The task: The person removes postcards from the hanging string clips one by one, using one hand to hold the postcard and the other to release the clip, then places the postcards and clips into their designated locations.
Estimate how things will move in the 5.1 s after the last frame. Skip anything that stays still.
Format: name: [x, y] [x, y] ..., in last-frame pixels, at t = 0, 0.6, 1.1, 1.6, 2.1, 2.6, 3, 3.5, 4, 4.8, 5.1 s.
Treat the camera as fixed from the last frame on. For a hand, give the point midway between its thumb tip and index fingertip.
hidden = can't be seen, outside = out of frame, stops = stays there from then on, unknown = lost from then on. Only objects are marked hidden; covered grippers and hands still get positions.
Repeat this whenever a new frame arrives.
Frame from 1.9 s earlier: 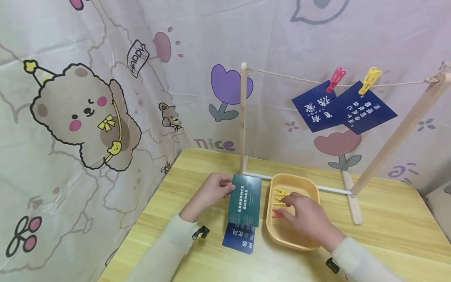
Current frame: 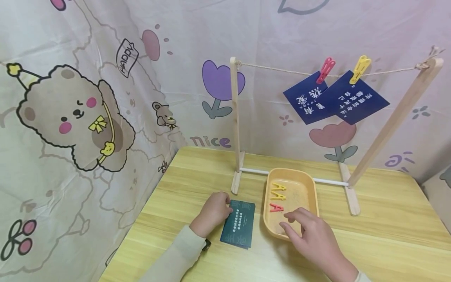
blue postcard with four large characters: [311, 98] [311, 98] [311, 98] [311, 98] [311, 98] [313, 96] [314, 97] [315, 98] [313, 100] [295, 114] [292, 117]
red clothespin: [326, 70] [326, 70] [326, 70] [326, 70] [326, 70] [326, 70] [325, 66] [325, 68] [328, 60] [327, 60] [323, 70]
left hand: [227, 209] [227, 201] [248, 164] [273, 129] [287, 100] [290, 102] [290, 102] [290, 102] [287, 104] [272, 116] [268, 118]
right hand: [280, 225] [281, 223] [287, 219] [299, 178] [317, 105] [331, 59] [328, 51] [325, 56] [328, 47] [326, 49] [320, 62]

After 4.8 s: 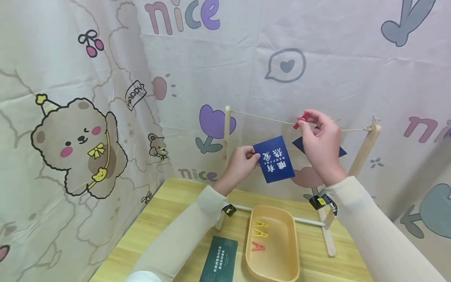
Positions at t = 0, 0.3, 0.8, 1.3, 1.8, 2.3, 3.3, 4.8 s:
blue postcard with four large characters: [274, 159] [272, 161] [255, 182] [241, 199] [237, 211] [231, 216] [228, 220] [216, 255]
red clothespin: [300, 121] [297, 128] [290, 154] [278, 178] [272, 194] [262, 223] [253, 251] [253, 257]
left hand: [255, 158] [252, 160] [235, 177] [225, 191] [222, 198] [217, 202] [214, 207] [206, 241]
right hand: [299, 115] [293, 123] [284, 152] [272, 179] [266, 195] [253, 228] [247, 260] [254, 259]

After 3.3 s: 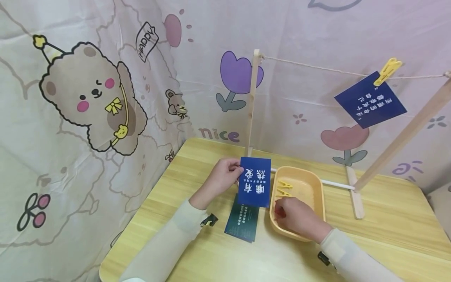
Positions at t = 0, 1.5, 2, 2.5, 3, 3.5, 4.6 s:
blue postcard with four large characters: [254, 182] [248, 219] [248, 219] [263, 220] stops
left hand: [240, 169] [232, 201] [232, 200] [231, 198] [231, 198] [250, 181] [328, 121]
right hand: [275, 220] [285, 220] [285, 221] [282, 222] [281, 223] [290, 222] [356, 155]

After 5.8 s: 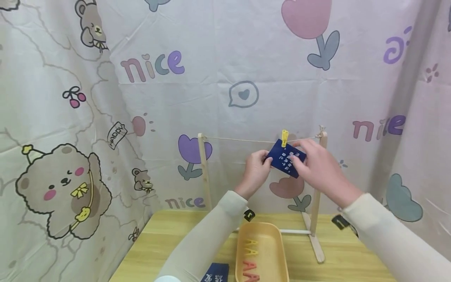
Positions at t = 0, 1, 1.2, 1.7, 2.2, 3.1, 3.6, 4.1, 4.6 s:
blue postcard with three-line quote: [286, 159] [287, 160] [287, 160] [285, 162] [277, 167] [260, 185] [249, 197] [226, 223] [221, 231]
yellow clothespin: [285, 139] [285, 140] [285, 140] [285, 130] [283, 129] [281, 155] [272, 179] [261, 216] [254, 245]
left hand: [269, 158] [268, 158] [269, 158] [267, 160] [259, 166] [241, 180] [231, 189] [211, 209] [206, 216]
right hand: [289, 151] [282, 130] [282, 131] [285, 120] [283, 120] [281, 149] [267, 173] [253, 216] [253, 251]

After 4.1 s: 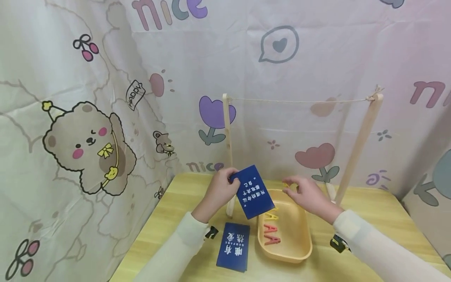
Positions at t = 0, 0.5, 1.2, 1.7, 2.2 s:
blue postcard with three-line quote: [252, 192] [246, 200] [240, 213] [235, 225] [231, 239]
yellow clothespin: [290, 187] [280, 215] [279, 218] [284, 227] [284, 227]
left hand: [236, 178] [231, 185] [228, 197] [226, 207] [228, 218]
right hand: [280, 187] [278, 220] [277, 228] [284, 215] [297, 222]

